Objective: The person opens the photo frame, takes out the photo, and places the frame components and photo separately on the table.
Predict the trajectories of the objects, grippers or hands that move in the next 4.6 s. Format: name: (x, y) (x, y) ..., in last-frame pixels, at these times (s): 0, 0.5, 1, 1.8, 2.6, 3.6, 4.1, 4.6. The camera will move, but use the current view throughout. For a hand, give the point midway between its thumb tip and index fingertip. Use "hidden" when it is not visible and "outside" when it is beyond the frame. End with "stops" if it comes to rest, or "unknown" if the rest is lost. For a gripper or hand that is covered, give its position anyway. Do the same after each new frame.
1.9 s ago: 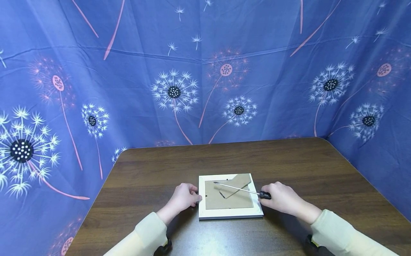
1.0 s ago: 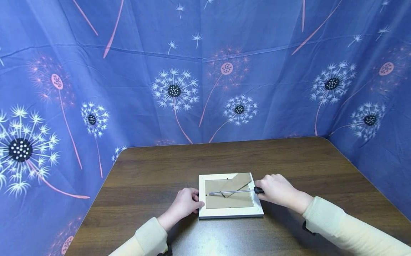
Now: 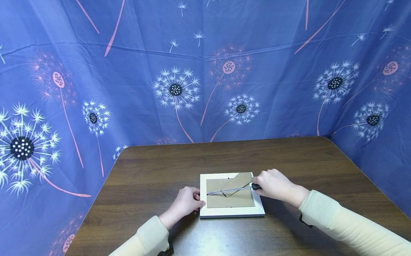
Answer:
screwdriver with black and yellow handle: (252, 186) (252, 186) (250, 184) (241, 175) (222, 170) hidden hidden (206, 177)
right hand: (264, 191) (263, 190) (262, 188) (255, 176) (231, 162) unknown

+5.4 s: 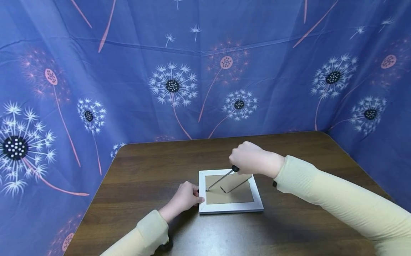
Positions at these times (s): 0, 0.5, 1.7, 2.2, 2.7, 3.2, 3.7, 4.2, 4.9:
screwdriver with black and yellow handle: (233, 170) (230, 171) (206, 171) (223, 170) (240, 173) (252, 179) (271, 173) (288, 167) (303, 172)
right hand: (245, 171) (242, 173) (211, 162) (235, 167) (252, 177) (261, 186) (277, 181) (292, 174) (310, 181)

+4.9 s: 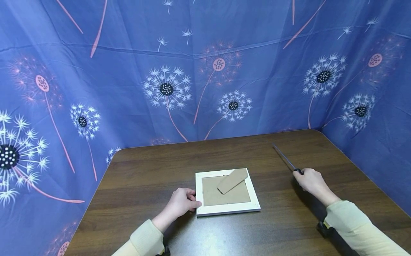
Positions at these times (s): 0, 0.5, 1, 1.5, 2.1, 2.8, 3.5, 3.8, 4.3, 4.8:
left hand: (202, 202) (202, 203) (202, 203) (202, 203) (201, 203) (200, 207) (198, 212) (199, 214) (200, 213) (202, 212)
right hand: (304, 178) (310, 179) (311, 182) (309, 183) (308, 183) (309, 184) (294, 170) (270, 167) (249, 165) (244, 169)

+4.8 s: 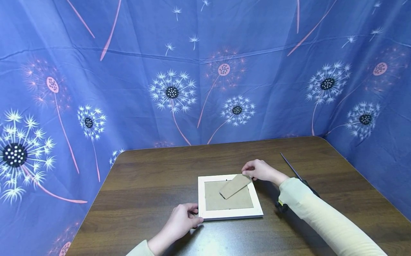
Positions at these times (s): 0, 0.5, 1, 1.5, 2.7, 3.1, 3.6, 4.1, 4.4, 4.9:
left hand: (204, 216) (204, 216) (204, 216) (203, 214) (200, 204) (199, 200) (198, 195) (198, 193) (199, 192) (199, 188)
right hand: (247, 173) (248, 176) (248, 177) (249, 178) (256, 182) (257, 184) (258, 185) (260, 189) (262, 192) (262, 195)

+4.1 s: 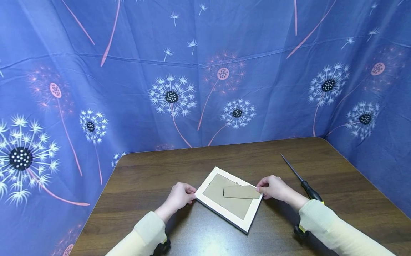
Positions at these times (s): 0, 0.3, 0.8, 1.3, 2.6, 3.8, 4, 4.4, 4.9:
left hand: (199, 197) (200, 196) (200, 193) (201, 190) (205, 180) (210, 175) (210, 174) (211, 173) (233, 188)
right hand: (262, 193) (263, 195) (264, 199) (264, 203) (261, 206) (257, 210) stops

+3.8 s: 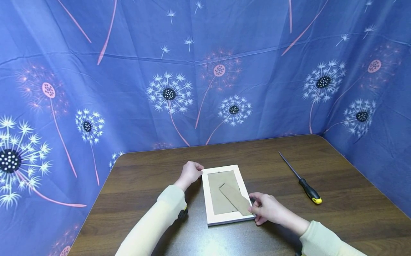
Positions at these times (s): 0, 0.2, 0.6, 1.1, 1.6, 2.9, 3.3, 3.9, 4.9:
left hand: (207, 172) (207, 171) (208, 170) (229, 184) (248, 213) (247, 208) (247, 211) (249, 214) (245, 206)
right hand: (252, 206) (251, 206) (251, 206) (251, 203) (246, 172) (240, 166) (241, 165) (242, 163) (240, 159)

